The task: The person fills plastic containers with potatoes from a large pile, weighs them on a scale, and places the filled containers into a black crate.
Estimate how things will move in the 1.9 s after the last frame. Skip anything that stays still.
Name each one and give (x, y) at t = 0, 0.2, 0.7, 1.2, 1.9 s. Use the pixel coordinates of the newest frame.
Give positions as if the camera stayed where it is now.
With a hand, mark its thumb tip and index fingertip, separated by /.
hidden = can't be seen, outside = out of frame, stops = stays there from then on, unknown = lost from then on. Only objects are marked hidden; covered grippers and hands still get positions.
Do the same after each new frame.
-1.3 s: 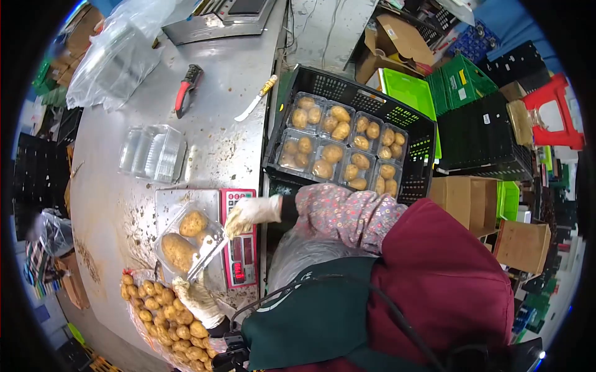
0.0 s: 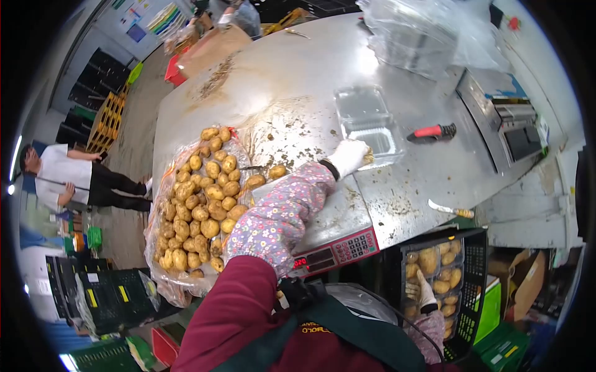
empty clear plastic clamshell container: (367, 127) (363, 122) (316, 202) (292, 178) (292, 178)
left hand: (370, 159)/(365, 155) (366, 140)/(363, 135) (310, 251)/(310, 243) (216, 259)/(211, 253) (217, 231)/(198, 223)
right hand: (421, 271)/(410, 279) (420, 277)/(414, 284) (461, 236)/(459, 236) (221, 205)/(215, 192) (217, 221)/(208, 200)

